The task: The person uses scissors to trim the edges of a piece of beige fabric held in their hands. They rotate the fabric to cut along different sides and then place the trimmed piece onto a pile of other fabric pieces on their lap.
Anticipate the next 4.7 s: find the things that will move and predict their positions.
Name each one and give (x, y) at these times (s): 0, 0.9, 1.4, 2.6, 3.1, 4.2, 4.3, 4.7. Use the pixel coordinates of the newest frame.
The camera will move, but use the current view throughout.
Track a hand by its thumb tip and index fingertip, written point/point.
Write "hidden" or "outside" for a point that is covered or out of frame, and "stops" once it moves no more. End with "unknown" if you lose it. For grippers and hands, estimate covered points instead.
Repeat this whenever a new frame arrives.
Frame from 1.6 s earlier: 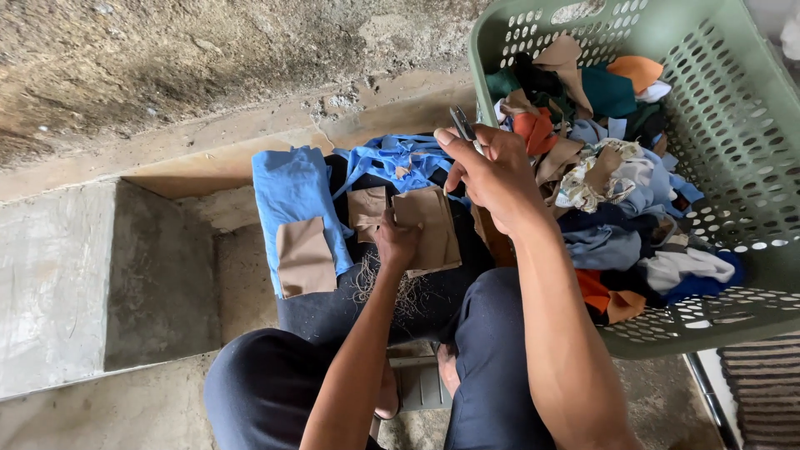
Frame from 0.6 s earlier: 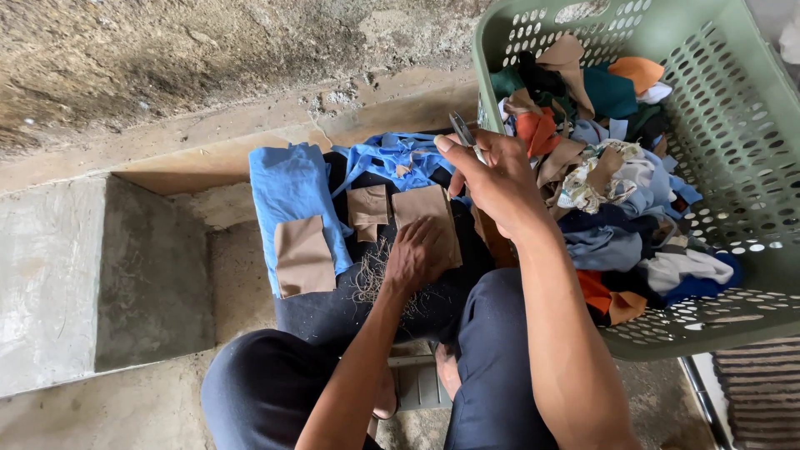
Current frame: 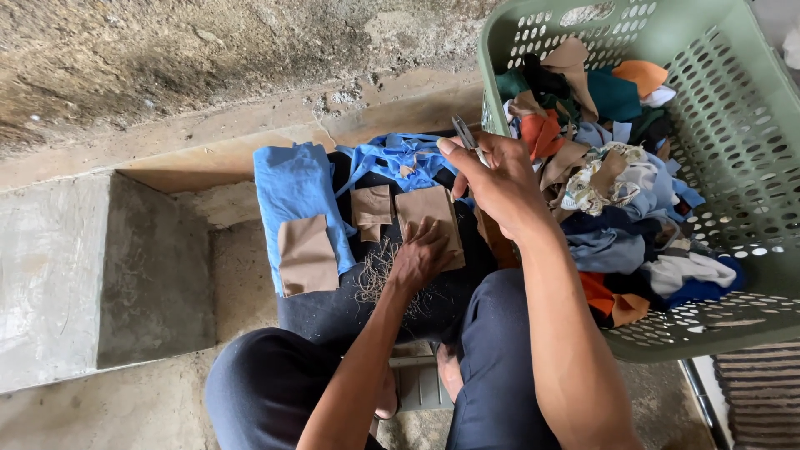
small metal thread snips: (465, 135) (445, 145) (437, 152) (383, 205) (374, 178) (320, 222) (327, 216) (327, 219)
beige fabric piece with curved edge: (308, 255) (308, 255) (308, 255) (305, 254) (302, 250) (282, 235) stops
left hand: (460, 253)/(452, 235) (301, 234)/(288, 225) (292, 306)/(284, 287) (331, 291)/(324, 284) (326, 289)/(322, 289) (288, 244)/(298, 242) (290, 241)/(301, 237) (296, 245)/(298, 237)
right hand: (443, 146)/(444, 148) (431, 141)/(434, 179) (412, 161)/(428, 195) (340, 201)/(368, 227) (337, 171)/(370, 202) (292, 244)/(294, 227) (296, 241)/(299, 224) (293, 234)/(299, 233)

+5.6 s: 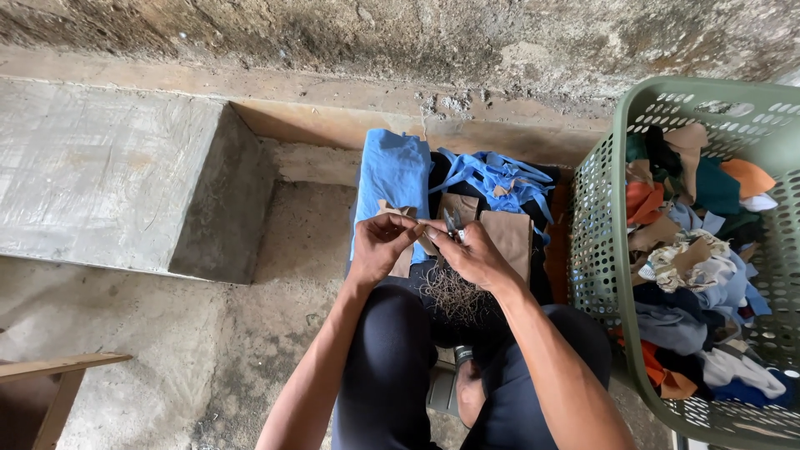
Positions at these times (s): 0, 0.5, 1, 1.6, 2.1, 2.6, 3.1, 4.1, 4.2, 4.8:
small metal thread snips: (452, 226) (452, 223) (466, 210) (455, 214) (569, 193) (682, 173) (595, 188) (582, 195) (582, 196) (575, 201)
beige fabric piece with curved edge: (406, 222) (404, 221) (396, 221) (396, 222) (468, 224) (518, 171) (489, 146) (486, 193) (484, 182) (485, 195)
left hand: (426, 228)/(420, 225) (420, 226)/(418, 226) (336, 224)/(344, 224) (355, 223)/(367, 224) (397, 185)/(412, 190) (398, 153)/(467, 143) (502, 163)/(497, 132) (500, 203)/(501, 191) (499, 195)/(500, 180) (492, 187)/(493, 173)
right hand: (429, 233)/(416, 225) (428, 227)/(415, 221) (443, 215)/(436, 211) (429, 209)/(435, 236) (521, 200)/(535, 213) (594, 160)/(598, 167) (527, 157)/(534, 186) (524, 195)/(533, 186) (524, 197)/(533, 188) (522, 192)/(522, 198)

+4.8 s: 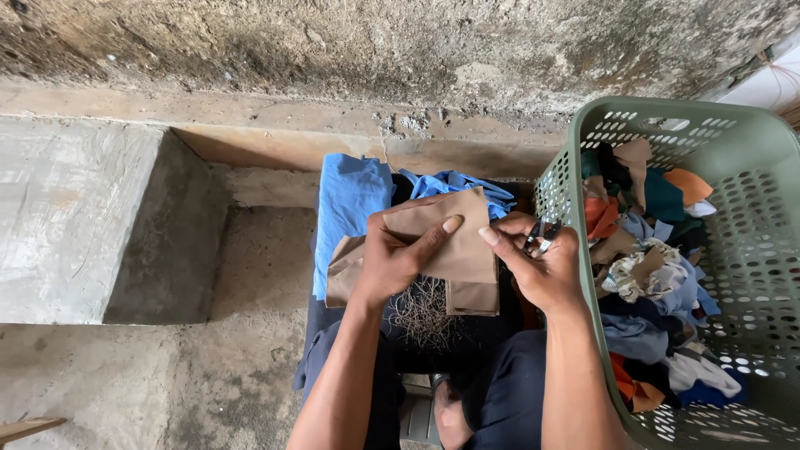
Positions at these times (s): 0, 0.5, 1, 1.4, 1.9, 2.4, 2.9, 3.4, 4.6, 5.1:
small metal thread snips: (540, 239) (570, 227) (545, 236) (555, 231) (547, 232) (553, 224) (557, 223) (545, 225) (535, 231) (525, 236)
beige fabric piece with curved edge: (448, 235) (448, 258) (450, 266) (457, 267) (456, 266) (450, 258) (449, 250) (444, 237) (439, 205) (439, 194)
left hand: (454, 227)/(454, 212) (452, 233)/(450, 208) (464, 233)/(462, 203) (471, 234)/(471, 210) (466, 236)/(466, 213) (456, 231)/(455, 218) (451, 218)/(447, 213) (441, 206)/(436, 195) (366, 181)/(414, 202) (470, 238)/(454, 219)
right hand: (486, 230)/(486, 237) (516, 215)/(512, 228) (496, 237)/(495, 226) (507, 216)/(503, 225) (498, 215)/(498, 223) (506, 216)/(504, 222) (512, 210)/(504, 218) (500, 216)/(496, 222) (476, 235)/(483, 247) (473, 234)/(478, 239)

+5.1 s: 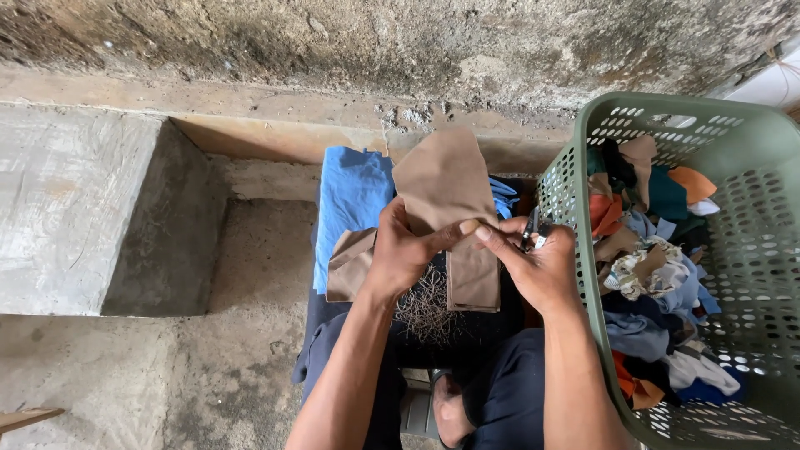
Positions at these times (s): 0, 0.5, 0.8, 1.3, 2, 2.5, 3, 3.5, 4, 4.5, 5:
small metal thread snips: (532, 231) (539, 233) (549, 226) (540, 233) (529, 243) (548, 239) (535, 235) (579, 220) (554, 231) (541, 238) (551, 228)
beige fabric piece with curved edge: (445, 188) (432, 176) (434, 180) (445, 190) (437, 207) (438, 207) (444, 210) (444, 215) (451, 219) (444, 227) (447, 232)
left hand: (476, 233)/(460, 213) (453, 225)/(439, 221) (450, 222)/(434, 211) (467, 238)/(455, 211) (461, 249)/(452, 224) (459, 240)/(446, 219) (468, 250)/(458, 221) (455, 249)/(447, 221) (457, 265)/(454, 234) (460, 245)/(456, 235) (462, 249)/(458, 236)
right hand: (479, 229)/(484, 233) (483, 232)/(484, 241) (499, 225)/(496, 238) (486, 235)/(486, 245) (478, 249)/(480, 262) (497, 236)/(495, 252) (481, 236)/(483, 236) (523, 214)/(519, 221) (499, 225)/(497, 230) (493, 229)/(490, 242) (511, 222)/(507, 210)

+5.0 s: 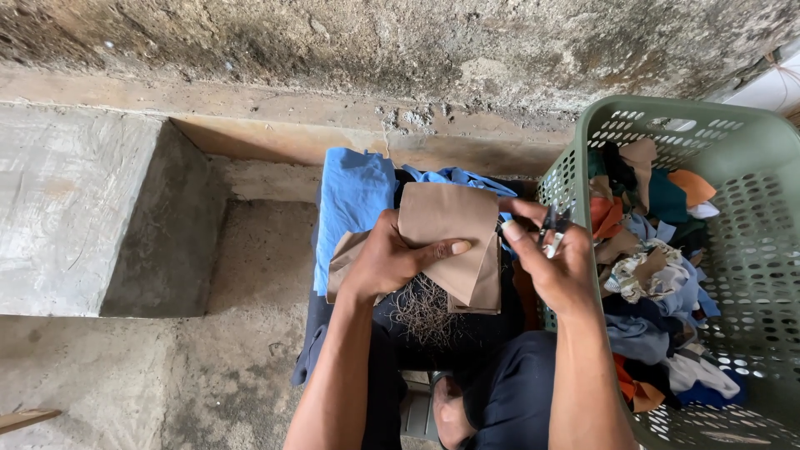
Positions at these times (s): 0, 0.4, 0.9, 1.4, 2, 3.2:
small metal thread snips: (554, 231) (583, 223) (499, 256) (519, 239) (544, 232) (569, 248)
beige fabric piece with curved edge: (450, 235) (452, 237) (404, 200) (410, 200) (431, 208) (463, 227)
left hand: (466, 252)/(461, 239) (460, 258)/(456, 248) (427, 197)/(418, 196) (405, 182)/(411, 190) (405, 185)/(408, 172) (489, 252)/(492, 245)
right hand: (514, 225)/(510, 213) (529, 211)/(522, 215) (477, 263)/(475, 255) (470, 246)/(470, 236) (498, 239)/(496, 235) (512, 230)/(521, 222)

